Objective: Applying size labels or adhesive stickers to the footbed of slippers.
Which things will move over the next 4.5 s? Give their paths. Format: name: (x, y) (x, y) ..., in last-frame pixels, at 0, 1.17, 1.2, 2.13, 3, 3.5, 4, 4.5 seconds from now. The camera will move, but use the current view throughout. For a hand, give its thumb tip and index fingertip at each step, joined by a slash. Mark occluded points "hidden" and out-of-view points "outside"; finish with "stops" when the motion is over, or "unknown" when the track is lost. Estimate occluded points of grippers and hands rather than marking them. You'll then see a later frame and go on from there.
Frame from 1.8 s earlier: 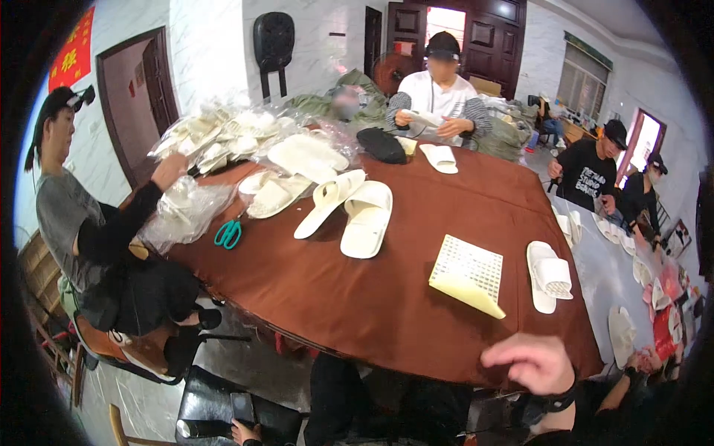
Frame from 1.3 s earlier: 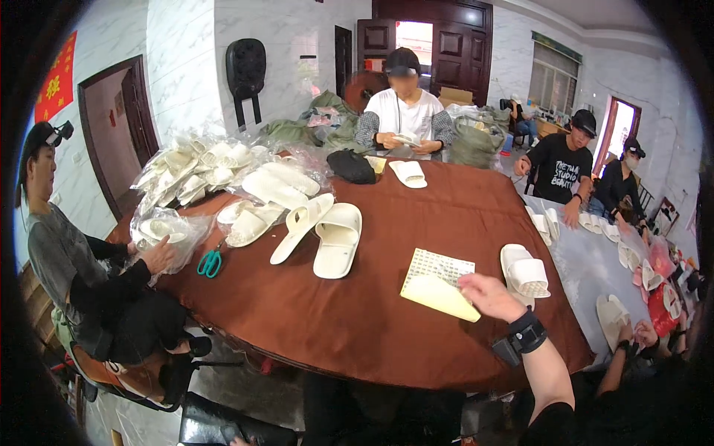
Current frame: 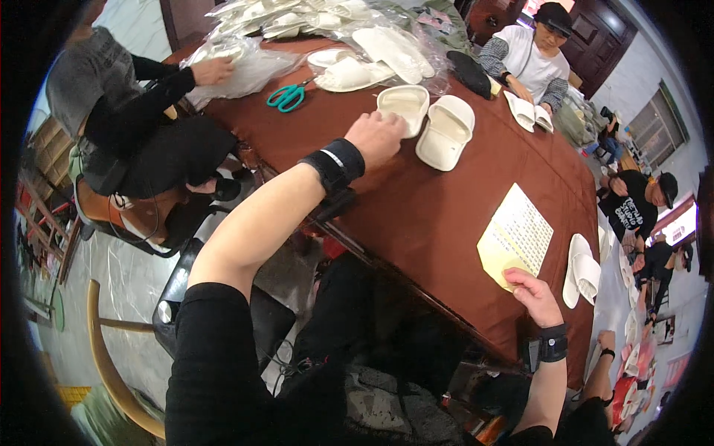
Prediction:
red bag with gold print: hidden hidden hidden (319, 232) (322, 258) (279, 287) (148, 307) (110, 306)
white slipper: (402, 109) (393, 140) stops
left hand: (393, 139)/(394, 129) (329, 230)/(320, 232) (331, 231)/(322, 232) (330, 223)/(329, 219) (323, 246)/(321, 248) (270, 272)/(272, 269) (87, 278)/(87, 266) (68, 273)/(68, 271)
right hand: (515, 292)/(507, 279) (464, 289)/(465, 268) (463, 290)/(465, 268) (459, 287)/(459, 267) (459, 281)/(458, 261) (450, 282)/(450, 262) (445, 288)/(446, 268) (446, 286)/(446, 266)

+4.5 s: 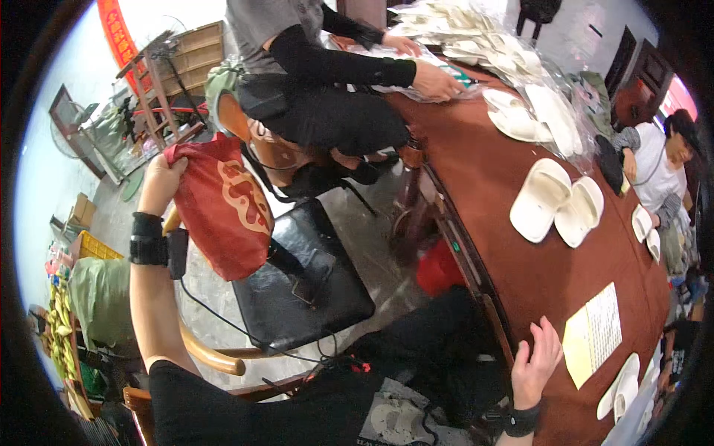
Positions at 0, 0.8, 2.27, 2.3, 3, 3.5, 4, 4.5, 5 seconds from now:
red bag with gold print: (223, 207) (207, 205) (215, 241) (215, 240) (231, 245) (231, 245) hidden hidden hidden
white slipper: (540, 198) (540, 198) (540, 198) (540, 198) (540, 198) (540, 198) (539, 190) (524, 184) (524, 184)
left hand: (185, 158)/(185, 156) (171, 178)/(168, 180) (194, 285)/(196, 285) (193, 285)/(194, 284) (287, 310)/(284, 312) (439, 277)/(435, 282) (549, 226)/(540, 212) (556, 248)/(555, 216) (566, 251)/(568, 220)
right hand: (525, 346)/(535, 328) (530, 348)/(538, 329) (530, 349)/(537, 329) (530, 349)/(537, 329) (519, 348)/(529, 330) (545, 373)/(558, 357) (667, 294)/(662, 283) (615, 314)/(619, 308) (578, 333)/(592, 324)

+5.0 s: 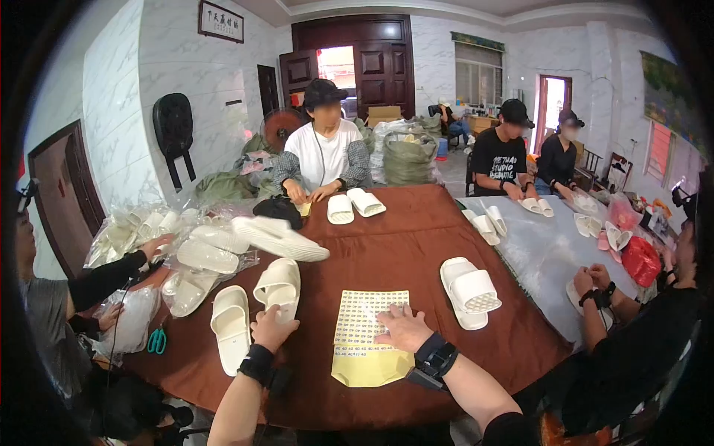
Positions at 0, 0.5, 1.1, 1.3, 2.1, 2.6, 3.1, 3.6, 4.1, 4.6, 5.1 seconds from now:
white slipper: (231, 327) (231, 327) (231, 327) (231, 327) (231, 327) (231, 327) (231, 327) (266, 342) stops
white slipper: (278, 292) (281, 301) (306, 323) (304, 322) (291, 325) (303, 322) (314, 329) (315, 334) stops
left hand: (297, 325)/(276, 306) (282, 345)/(273, 326) (294, 362)/(284, 339) (290, 365)/(282, 345) (261, 356)/(247, 340) (258, 367)/(257, 351) (284, 380)/(281, 360) (298, 386)/(308, 362) (308, 394)/(313, 369) (323, 399)/(319, 374) (325, 399)/(321, 375)
right hand: (376, 341)/(380, 318) (375, 341)/(379, 319) (364, 343)/(371, 322) (362, 343)/(370, 324) (364, 343)/(371, 322) (364, 343)/(371, 323) (368, 346)/(377, 326) (383, 344)/(386, 320) (389, 342)/(391, 319) (340, 348)/(335, 342) (338, 357)/(331, 350)

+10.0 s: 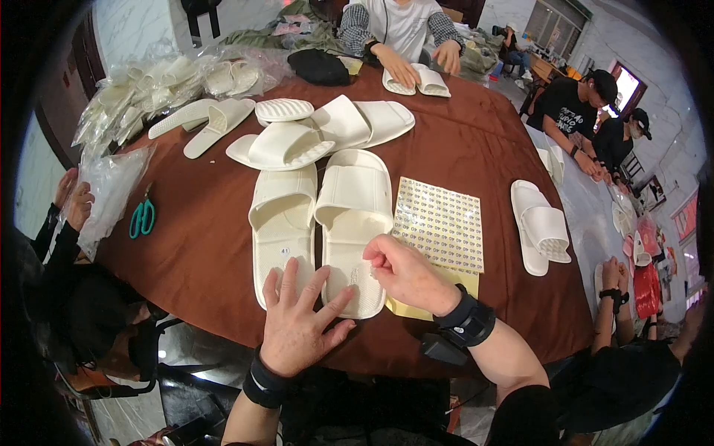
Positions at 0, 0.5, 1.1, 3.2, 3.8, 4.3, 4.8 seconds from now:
white slipper: (284, 232) (284, 232) (282, 216) (527, 180) (532, 172) stops
white slipper: (355, 232) (355, 232) (353, 229) (587, 208) (579, 238) stops
left hand: (344, 324)/(349, 292) (346, 321)/(348, 291) (311, 291)/(309, 264) (536, 168)/(516, 110) (439, 418)/(442, 397) (331, 379)/(329, 373) (348, 381)/(346, 368)
right hand: (377, 266)/(373, 255) (373, 263)/(373, 251) (370, 243)/(374, 234) (588, 200)/(600, 177) (584, 264)/(591, 241) (407, 400)/(401, 385) (403, 381)/(406, 380)

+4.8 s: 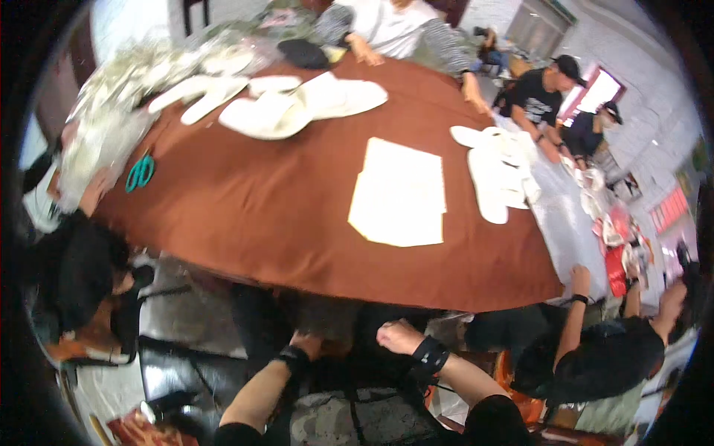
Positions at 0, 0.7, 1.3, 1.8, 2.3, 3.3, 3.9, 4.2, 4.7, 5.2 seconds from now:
white slipper: (264, 117) (264, 117) (267, 118) (267, 130) (324, 60) (457, 70) (391, 113) (386, 116) stops
white slipper: (274, 85) (274, 85) (274, 85) (275, 88) (303, 39) (409, 154) (406, 176) (393, 150) stops
left hand: (325, 347)/(323, 334) (392, 299)/(397, 280) (286, 143)/(273, 123) (277, 139)/(261, 102) (311, 40)/(317, 47) (461, 38)/(473, 56) (429, 123)/(418, 125) (401, 230)/(401, 221) (311, 345)/(310, 337) (315, 345)/(313, 343)
right hand: (379, 341)/(382, 340) (522, 171)/(518, 164) (406, 190)/(402, 170) (412, 214)/(409, 196) (406, 217)/(402, 197) (433, 178)/(437, 162) (443, 178)/(450, 166) (446, 203)/(447, 182) (386, 343)/(384, 330) (396, 347)/(396, 345)

